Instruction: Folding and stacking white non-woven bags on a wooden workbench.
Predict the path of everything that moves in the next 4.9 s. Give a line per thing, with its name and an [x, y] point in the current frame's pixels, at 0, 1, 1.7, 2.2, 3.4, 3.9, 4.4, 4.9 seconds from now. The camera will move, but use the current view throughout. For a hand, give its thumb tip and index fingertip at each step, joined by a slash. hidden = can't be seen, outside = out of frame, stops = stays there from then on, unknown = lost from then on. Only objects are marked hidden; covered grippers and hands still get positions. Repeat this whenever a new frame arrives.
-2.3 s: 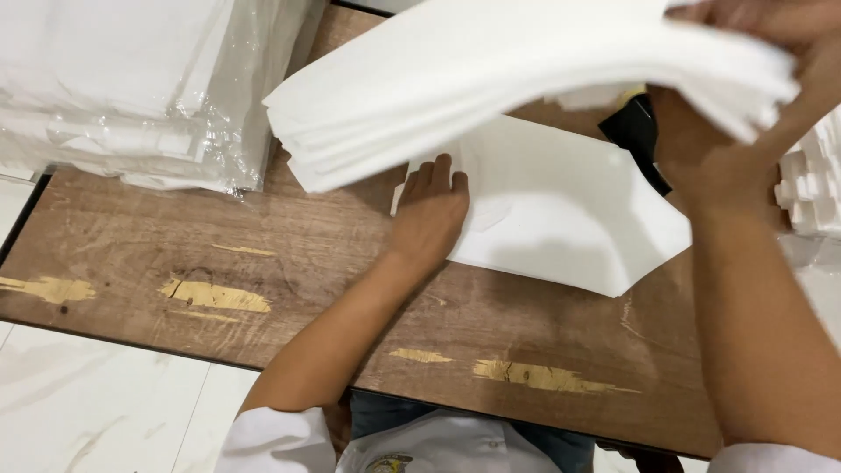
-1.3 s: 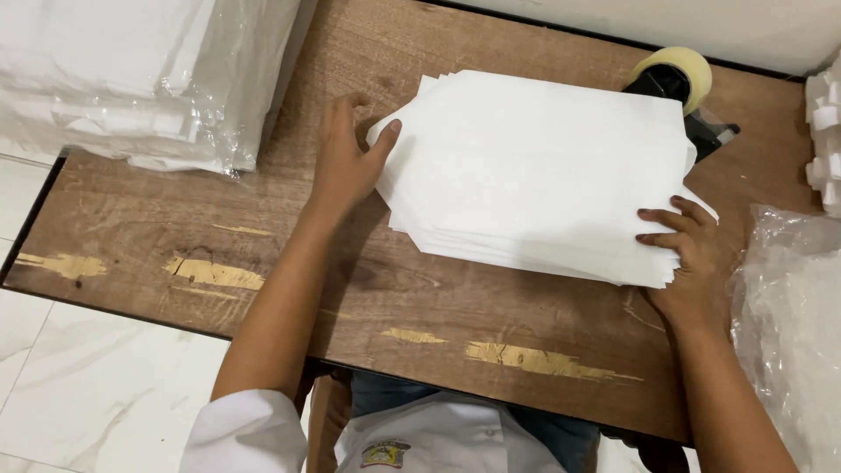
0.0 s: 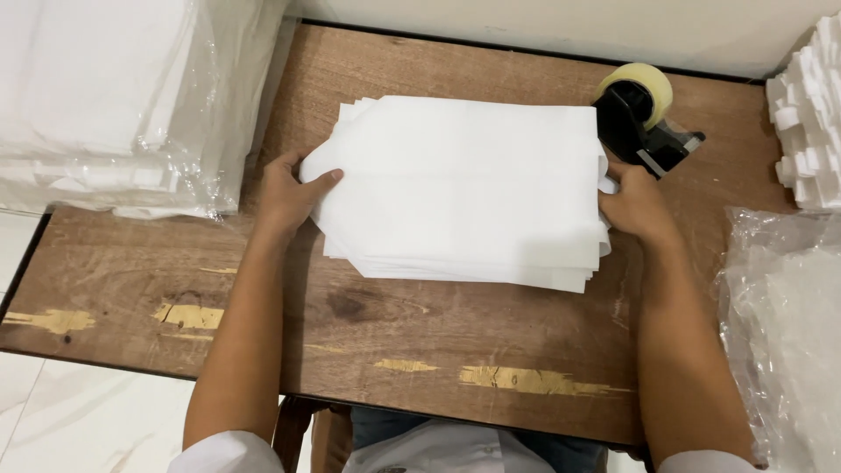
left hand: [343, 173]/[320, 152] [334, 164]/[318, 140] [336, 168]/[323, 146] [333, 163]/[322, 145] [376, 266]/[376, 180] [431, 257]/[439, 234] [431, 237]/[434, 220] [434, 257]/[425, 220]
right hand: [577, 188]/[589, 166] [552, 160]/[581, 145] [545, 291]/[536, 231] [551, 282]/[538, 228] [561, 282]/[544, 237] [571, 278]/[579, 241] [563, 256]/[575, 243] [564, 282]/[571, 236]

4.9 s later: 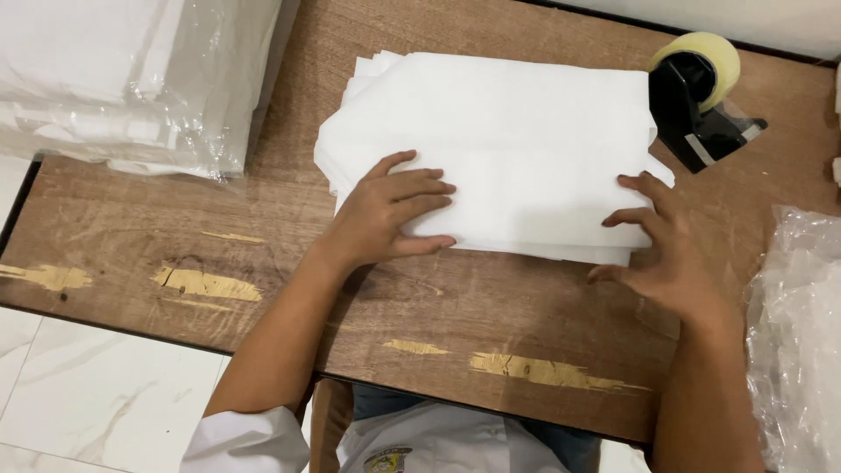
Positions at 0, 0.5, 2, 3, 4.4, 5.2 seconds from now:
stack of white non-woven bags: [497, 151] [495, 157] [502, 157] [499, 157] [513, 163] [517, 167]
left hand: [457, 242]/[451, 202] [350, 134]/[322, 112] [356, 127]/[350, 102] [350, 126]/[344, 101] [361, 139]/[353, 118] [434, 136]/[424, 114]
right hand: [592, 277]/[606, 229] [639, 185]/[688, 160] [663, 206]/[667, 171] [637, 206]/[644, 179] [677, 177]/[674, 157] [682, 150]/[685, 123]

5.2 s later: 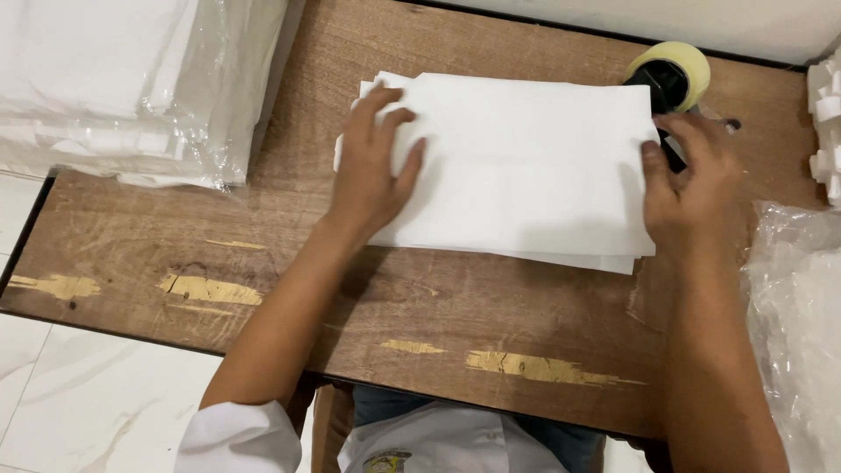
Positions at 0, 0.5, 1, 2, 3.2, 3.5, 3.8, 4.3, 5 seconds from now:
left hand: [423, 140]/[413, 120] [465, 154]/[445, 110] [440, 142]/[411, 100] [371, 181]/[332, 140] [322, 164]/[334, 129] [321, 169]/[335, 128] [309, 160]/[324, 123] [340, 142]/[336, 120] [365, 160]/[344, 130]
right hand: [654, 146]/[656, 122] [502, 129]/[511, 90] [538, 115]/[557, 92] [513, 82]/[511, 50] [387, 86]/[396, 71] [377, 86]/[386, 71] [375, 87]/[382, 72] [622, 92]/[630, 72] [618, 191]/[646, 162]

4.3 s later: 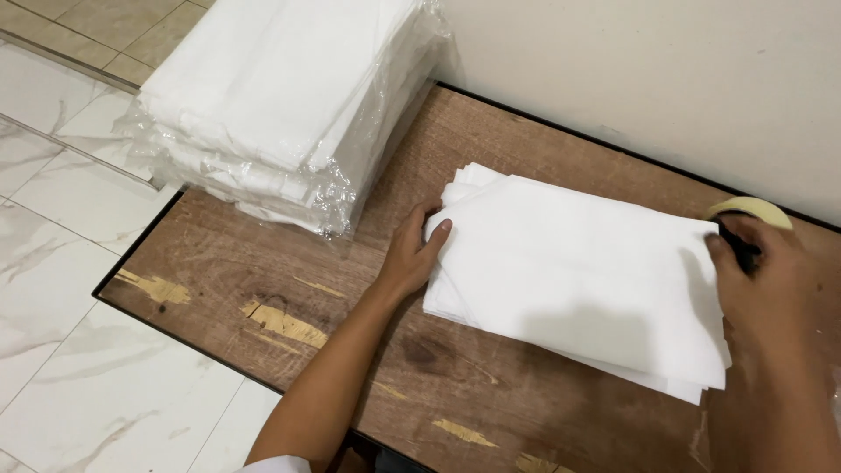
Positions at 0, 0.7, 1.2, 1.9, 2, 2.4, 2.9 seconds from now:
left hand: [447, 222]/[442, 200] [463, 241]/[445, 209] [463, 241]/[445, 207] [462, 234]/[437, 200] [457, 229]/[439, 204] [449, 229]/[447, 211] [439, 226]/[441, 217]
right hand: [717, 236]/[724, 219] [698, 323]/[726, 300] [694, 324]/[748, 297] [689, 323]/[707, 317] [688, 324]/[707, 317] [691, 324]/[710, 317] [709, 326]/[732, 302]

